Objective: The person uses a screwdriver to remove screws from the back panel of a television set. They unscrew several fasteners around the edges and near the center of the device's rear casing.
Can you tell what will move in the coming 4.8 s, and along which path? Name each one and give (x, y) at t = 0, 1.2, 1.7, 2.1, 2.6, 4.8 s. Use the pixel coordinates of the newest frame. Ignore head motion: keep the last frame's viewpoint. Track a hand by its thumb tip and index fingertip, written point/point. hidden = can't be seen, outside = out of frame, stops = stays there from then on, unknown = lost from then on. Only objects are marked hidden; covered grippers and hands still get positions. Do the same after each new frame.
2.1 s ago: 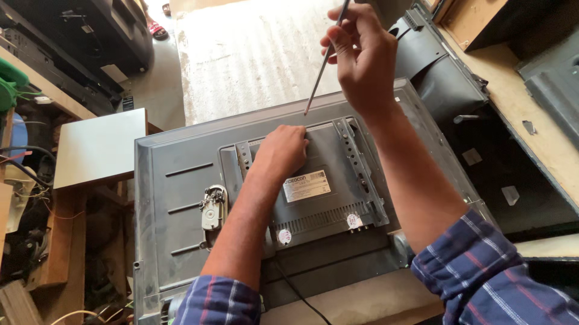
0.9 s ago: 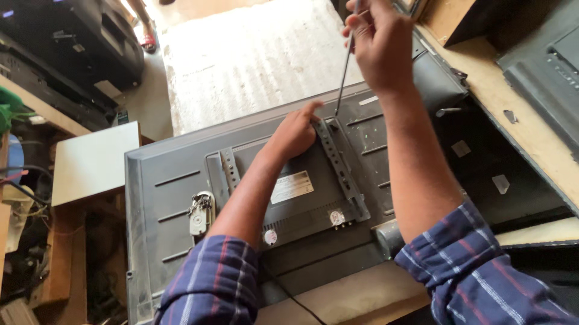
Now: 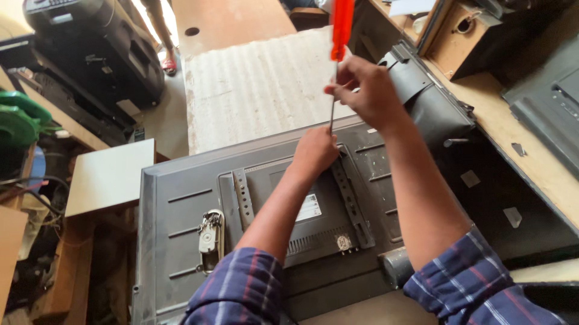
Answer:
long screwdriver with orange handle: (336, 72) (333, 74) (336, 73) (341, 71) (338, 70) (341, 88)
left hand: (335, 136)/(333, 138) (331, 136)/(332, 135) (331, 137)/(333, 136) (336, 134)/(333, 136) (334, 134)/(333, 134) (319, 115)/(321, 114)
right hand: (325, 89)/(336, 84) (326, 89)/(329, 80) (327, 89)/(330, 79) (327, 85)/(333, 77) (323, 85)/(330, 76) (351, 70)/(342, 78)

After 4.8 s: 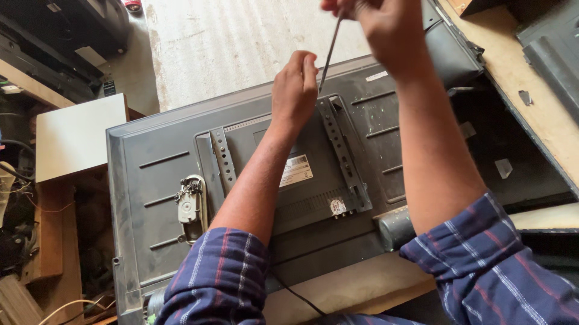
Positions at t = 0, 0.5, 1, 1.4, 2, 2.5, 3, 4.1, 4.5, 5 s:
long screwdriver with orange handle: (337, 25) (312, 27) (286, 29) (264, 31) (198, 11) (184, 31) (176, 45) (190, 40) (198, 36) (191, 30)
left hand: (310, 62)/(313, 60) (312, 75)/(313, 69) (195, 169)/(192, 165) (202, 188)/(196, 177) (226, 104)/(223, 105) (218, 111)/(220, 110) (222, 116)/(223, 114) (229, 95)/(216, 101) (222, 95)/(221, 85) (221, 89)/(214, 82)

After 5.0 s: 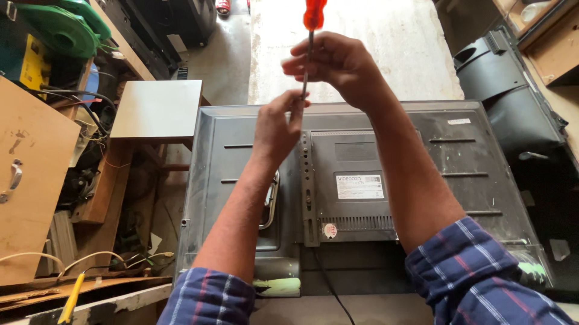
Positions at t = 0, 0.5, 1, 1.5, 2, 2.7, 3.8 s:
long screwdriver with orange handle: (310, 45) (325, 40) (363, 28) outside outside outside outside
left hand: (308, 100)/(303, 93) (286, 105)/(291, 96) (311, 108)/(310, 96) (251, 175)/(245, 163) (240, 168)/(243, 165) (233, 211)/(238, 203) (377, 290)/(405, 288)
right hand: (306, 69)/(300, 54) (320, 46)/(315, 10) (383, 3)/outside outside outside outside outside

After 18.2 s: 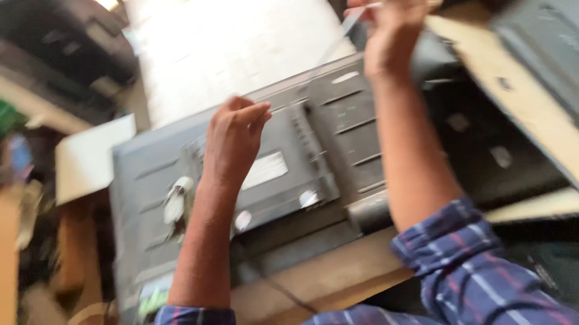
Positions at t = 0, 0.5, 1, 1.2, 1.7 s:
long screwdriver with orange handle: (348, 25) (352, 29) (353, 26) (356, 22) (363, 10)
left hand: (266, 114)/(265, 107) (174, 214)/(173, 199) (173, 216)/(174, 205) (176, 216)/(177, 204) (181, 216)/(181, 204)

